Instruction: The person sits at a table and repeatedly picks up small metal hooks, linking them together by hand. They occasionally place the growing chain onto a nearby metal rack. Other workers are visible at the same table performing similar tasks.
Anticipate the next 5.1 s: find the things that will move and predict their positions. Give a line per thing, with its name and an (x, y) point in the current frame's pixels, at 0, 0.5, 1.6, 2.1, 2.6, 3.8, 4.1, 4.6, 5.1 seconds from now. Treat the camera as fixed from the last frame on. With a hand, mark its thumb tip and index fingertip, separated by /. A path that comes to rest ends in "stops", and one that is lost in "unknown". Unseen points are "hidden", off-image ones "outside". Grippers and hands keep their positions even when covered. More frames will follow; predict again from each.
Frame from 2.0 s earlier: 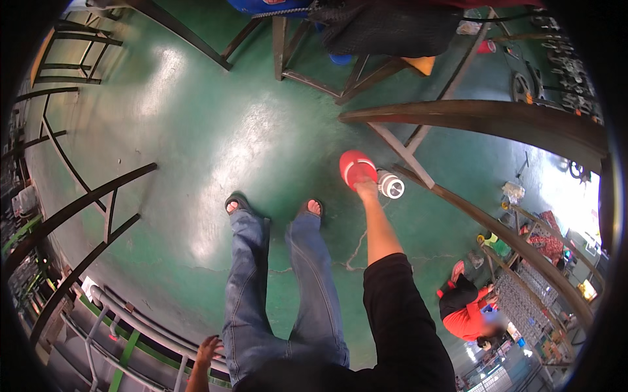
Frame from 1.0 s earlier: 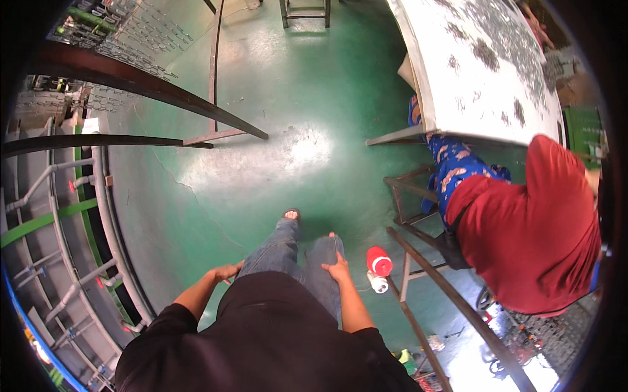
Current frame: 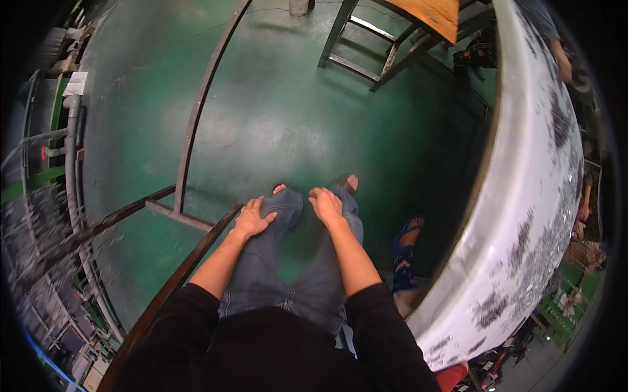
wooden-top metal stool: (407, 24) (407, 24) (407, 24) (407, 24) (407, 24) (407, 24) (407, 24) (407, 24) (353, 27)
left hand: (274, 215)/(261, 197) (271, 158)/(263, 148) (304, 142)/(300, 130) (298, 142)/(293, 132) (283, 195)/(277, 173) (385, 126)/(379, 126) (367, 87)/(358, 88) (377, 29)/(357, 41) (327, 5)/(326, 14)
right hand: (311, 200)/(312, 194) (285, 149)/(285, 145) (411, 192)/(410, 187) (391, 172)/(392, 173) (340, 117)/(340, 119) (415, 345)/(410, 344) (423, 345)/(425, 339) (478, 305)/(480, 312) (510, 291)/(510, 294)

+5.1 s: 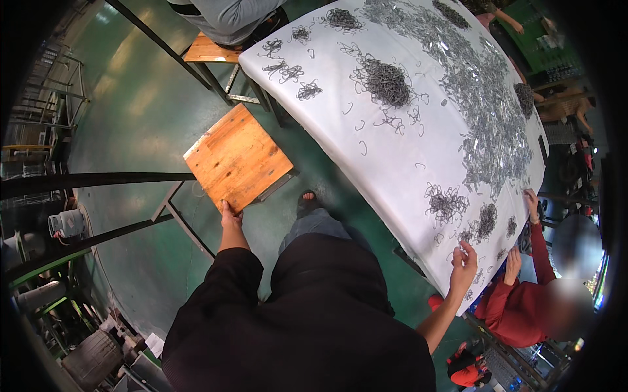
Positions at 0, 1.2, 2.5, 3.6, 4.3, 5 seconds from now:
wooden-top metal stool: (238, 159) (226, 147) (233, 142) stops
tangled clump of metal hooks: (385, 81) (385, 81) (391, 71) (381, 68) stops
left hand: (223, 198)/(228, 199) (248, 140)/(240, 141) (365, 74)/(377, 49) (374, 69)/(392, 57) (373, 50)/(386, 37) (404, 105)/(418, 101)

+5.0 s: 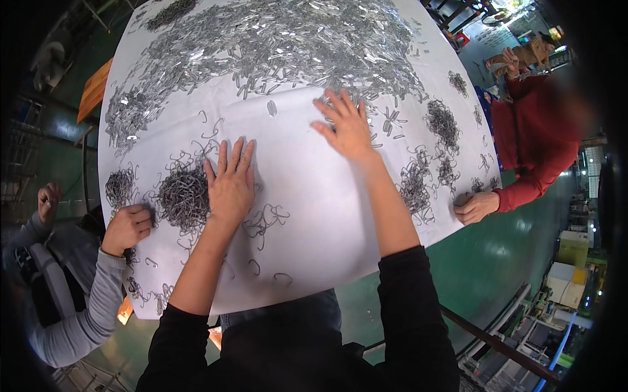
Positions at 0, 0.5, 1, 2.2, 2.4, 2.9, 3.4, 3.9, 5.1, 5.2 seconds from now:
handful of flat metal clips: (341, 94) (331, 133) (334, 163) (340, 169) (340, 169) (340, 169) (340, 169) (346, 172) (312, 265) (312, 265)
chain of linked hooks and clips: hidden hidden hidden hidden hidden (291, 245) (302, 246) (370, 165) (315, 253) (311, 258)
left hand: (249, 169)/(252, 144) (251, 167)/(250, 142) (251, 170)/(251, 144) (241, 234)/(257, 212) (233, 250)/(249, 229) (255, 282)/(263, 268) (296, 221)/(301, 197) (338, 180)/(340, 151) (306, 251)/(306, 247) (301, 255)/(302, 250)
right hand: (313, 126)/(319, 102) (329, 96)/(332, 86) (311, 154)/(310, 129) (299, 207)/(300, 197) (296, 207)/(298, 198) (295, 245)/(299, 240) (306, 248)/(308, 246) (364, 168)/(365, 162) (328, 259)/(336, 248) (319, 261)/(328, 251)

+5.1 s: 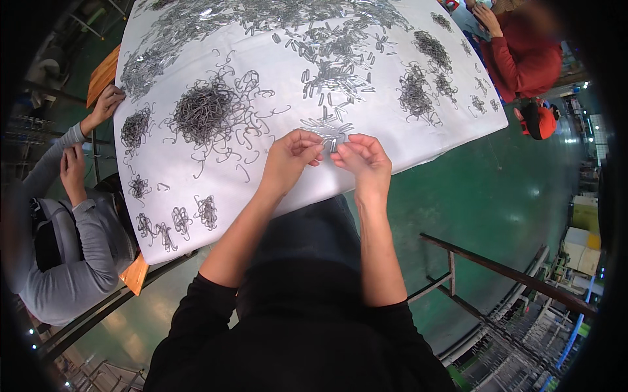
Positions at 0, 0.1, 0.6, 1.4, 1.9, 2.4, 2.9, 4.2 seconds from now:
chain of linked hooks and clips: (330, 146) (326, 149) (326, 158) (327, 146) (332, 147) (369, 135) (330, 133) (224, 113)
left hand: (320, 146)/(320, 144) (316, 148)/(316, 146) (318, 163)/(315, 157) (316, 152)/(307, 149) (322, 152)/(314, 151) (336, 118)/(339, 109) (321, 105)/(320, 102) (221, 118)/(221, 113)
right hand: (343, 145)/(349, 138) (334, 145)/(342, 139) (333, 149)/(340, 144) (334, 148)/(347, 139) (341, 145)/(354, 141) (369, 136)/(383, 136) (331, 130)/(342, 128) (259, 147)/(262, 137)

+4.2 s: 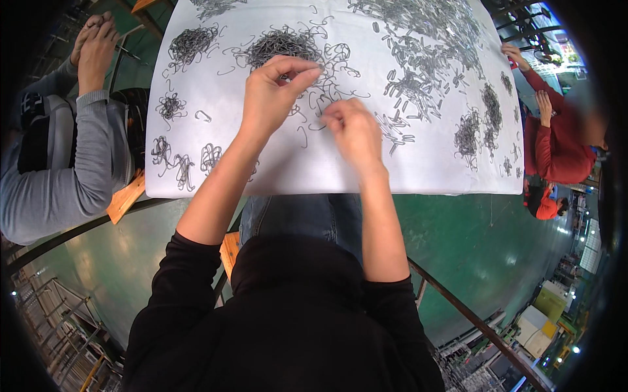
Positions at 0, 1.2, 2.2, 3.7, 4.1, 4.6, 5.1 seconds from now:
chain of linked hooks and clips: (321, 71) (436, 141) (378, 99) (342, 89) (366, 99) (430, 149) (419, 223)
left hand: (316, 74)/(315, 69) (384, 110)/(382, 105) (379, 90)/(377, 86) (335, 97)/(334, 90) (358, 107)/(356, 100) (394, 131)/(396, 124) (386, 153)/(384, 146)
right hand: (328, 119)/(335, 111) (444, 143)/(454, 148) (380, 109)/(388, 111) (355, 111)/(363, 102) (398, 110)/(410, 107) (445, 152)/(460, 160) (428, 227)/(437, 236)

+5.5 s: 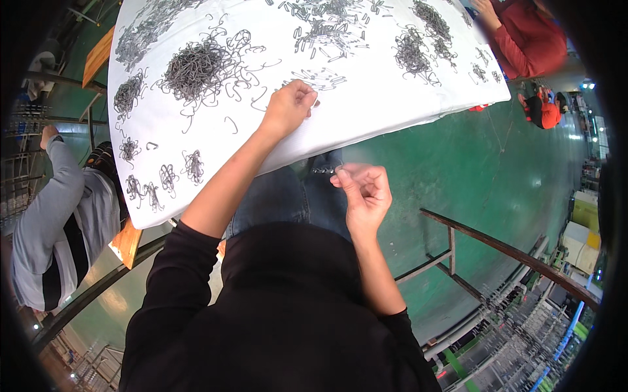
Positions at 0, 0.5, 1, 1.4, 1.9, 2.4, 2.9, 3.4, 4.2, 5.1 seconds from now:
chain of linked hooks and clips: (326, 171) (318, 166) (317, 164) (317, 159) (303, 157) (309, 156) (316, 156) (328, 156) (312, 157) (296, 163)
single metal hook: hidden hidden hidden hidden hidden (203, 121) (331, 152) (339, 148) hidden hidden
left hand: (315, 97)/(312, 97) (306, 112)/(305, 102) (310, 122)/(313, 114) (316, 150)/(317, 144) (312, 159)/(312, 150) (307, 161)/(305, 149) (315, 161)/(319, 147) (311, 144)/(312, 123) (314, 132)/(314, 128) (309, 162)/(308, 155)
right hand: (343, 174)/(356, 177) (330, 166)/(341, 171) (327, 165)/(339, 168) (321, 166)/(333, 170) (300, 125)/(304, 120) (211, 124)/(212, 121) (333, 158)/(344, 149) (342, 155)/(352, 155) (322, 161)/(332, 162) (254, 89)/(257, 85)

